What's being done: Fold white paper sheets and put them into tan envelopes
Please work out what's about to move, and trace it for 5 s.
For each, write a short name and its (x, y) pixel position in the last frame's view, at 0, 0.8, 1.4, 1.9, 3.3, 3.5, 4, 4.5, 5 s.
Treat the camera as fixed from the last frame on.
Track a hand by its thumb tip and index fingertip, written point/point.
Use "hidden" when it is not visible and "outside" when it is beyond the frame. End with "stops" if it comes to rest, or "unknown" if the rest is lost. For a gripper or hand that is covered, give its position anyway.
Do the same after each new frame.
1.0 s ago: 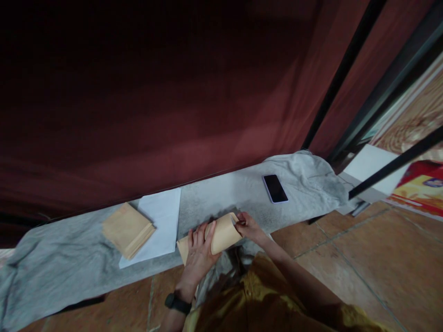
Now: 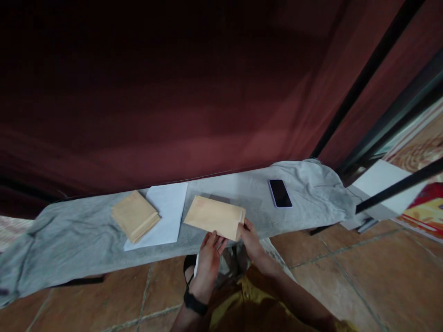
left hand: (215, 234)/(215, 233) (209, 219)/(206, 209) (225, 201)/(222, 190) (226, 216)/(225, 204) (223, 238)/(227, 230) (219, 236)/(225, 231) (215, 236)/(221, 230) stops
right hand: (233, 222)/(232, 221) (236, 225)/(227, 221) (230, 228)/(223, 223) (233, 228)/(225, 223) (225, 219)/(220, 209) (229, 232)/(223, 220) (225, 213)/(218, 205) (217, 204)/(212, 194) (218, 218)/(212, 209)

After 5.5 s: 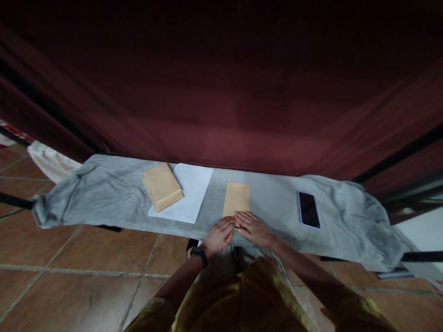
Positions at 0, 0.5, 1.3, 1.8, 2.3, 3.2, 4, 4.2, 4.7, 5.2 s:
left hand: (232, 232)/(238, 226) (242, 207)/(243, 199) (248, 210)/(251, 199) (247, 225)/(250, 212) (243, 237)/(243, 220) (233, 231)/(240, 225) (239, 213)/(243, 207) (246, 202)/(247, 193) (247, 209)/(251, 199) (241, 227)/(246, 222)
right hand: (239, 231)/(233, 218) (246, 236)/(239, 225) (247, 236)/(240, 225) (246, 235)/(239, 227) (247, 236)/(239, 229) (247, 232)/(240, 227) (246, 240)/(241, 226) (246, 238)/(241, 226) stops

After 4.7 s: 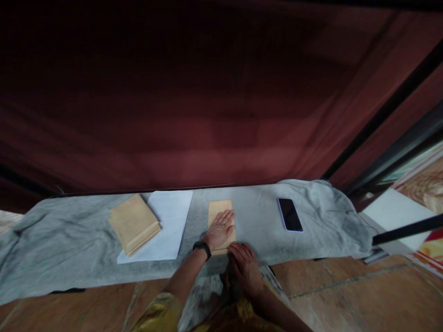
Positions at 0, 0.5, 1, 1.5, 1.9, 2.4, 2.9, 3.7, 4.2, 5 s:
left hand: (232, 228)/(235, 216) (228, 251)/(233, 244) (220, 258)/(224, 253) (220, 257)/(224, 253) (220, 257)/(224, 252) (220, 258)/(225, 252) (219, 257)/(224, 252) (219, 257)/(225, 252) (221, 244)/(224, 246) (234, 218)/(234, 206)
right hand: (236, 261)/(228, 249) (237, 259)/(229, 252) (231, 233)/(224, 225) (226, 221)/(224, 209) (227, 231)/(223, 219) (230, 240)/(221, 230) (225, 217)/(224, 206) (226, 237)/(222, 224) (234, 260)/(227, 249) (235, 254)/(227, 250)

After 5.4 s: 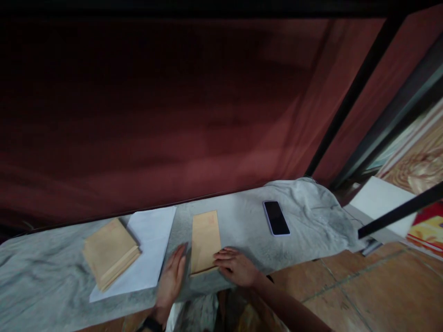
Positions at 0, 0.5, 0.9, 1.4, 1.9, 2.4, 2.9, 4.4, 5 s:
left hand: (184, 260)/(187, 247) (180, 267)/(183, 252) (180, 267)/(184, 252) (179, 270)/(183, 253) (178, 269)/(184, 256) (216, 230)/(216, 219) (221, 232)/(219, 218) (212, 271)/(216, 258) (211, 273)/(215, 259)
right hand: (220, 269)/(213, 268) (221, 270)/(214, 268) (220, 270)/(214, 269) (220, 272)/(211, 268) (220, 272)/(211, 267) (219, 272)/(210, 265) (219, 272)/(211, 266) (214, 231)/(211, 218) (216, 253)/(210, 241)

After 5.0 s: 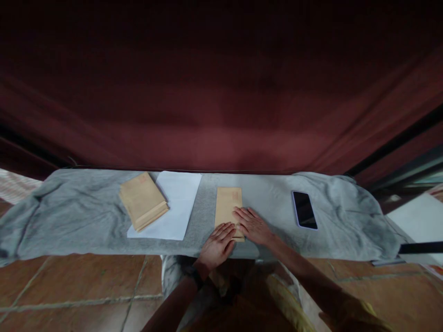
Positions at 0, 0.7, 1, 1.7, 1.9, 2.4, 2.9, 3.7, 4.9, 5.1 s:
left hand: (233, 243)/(238, 231) (233, 243)/(237, 232) (233, 243)/(238, 232) (241, 213)/(242, 201) (244, 208)/(243, 196) (241, 220)/(244, 208) (239, 232)/(243, 222) (240, 240)/(242, 225) (237, 240)/(239, 237) (235, 237)/(240, 234)
right hand: (238, 226)/(233, 214) (232, 210)/(230, 198) (235, 225)/(229, 214) (243, 249)/(234, 238) (243, 249)/(235, 237) (242, 247)/(235, 238) (244, 248)/(234, 239) (272, 229)/(261, 227) (240, 228)/(234, 215) (243, 243)/(236, 229)

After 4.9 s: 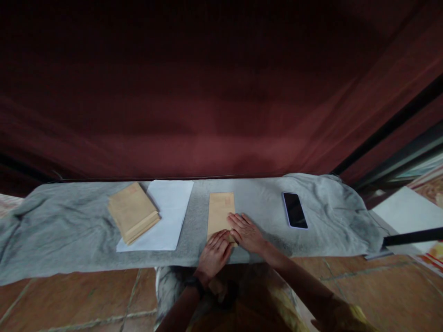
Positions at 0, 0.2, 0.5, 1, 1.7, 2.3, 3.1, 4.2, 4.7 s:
left hand: (230, 246)/(232, 243) (228, 243)/(233, 239) (232, 227)/(235, 218) (238, 214)/(235, 200) (232, 234)/(236, 222) (232, 245)/(235, 234) (221, 249)/(229, 236) (234, 212)/(230, 199) (231, 239)/(232, 226)
right hand: (233, 233)/(227, 221) (236, 248)/(229, 235) (237, 251)/(230, 240) (236, 249)/(229, 240) (239, 251)/(230, 244) (237, 250)/(231, 246) (229, 262)/(227, 244) (235, 261)/(232, 243) (236, 262)/(232, 243)

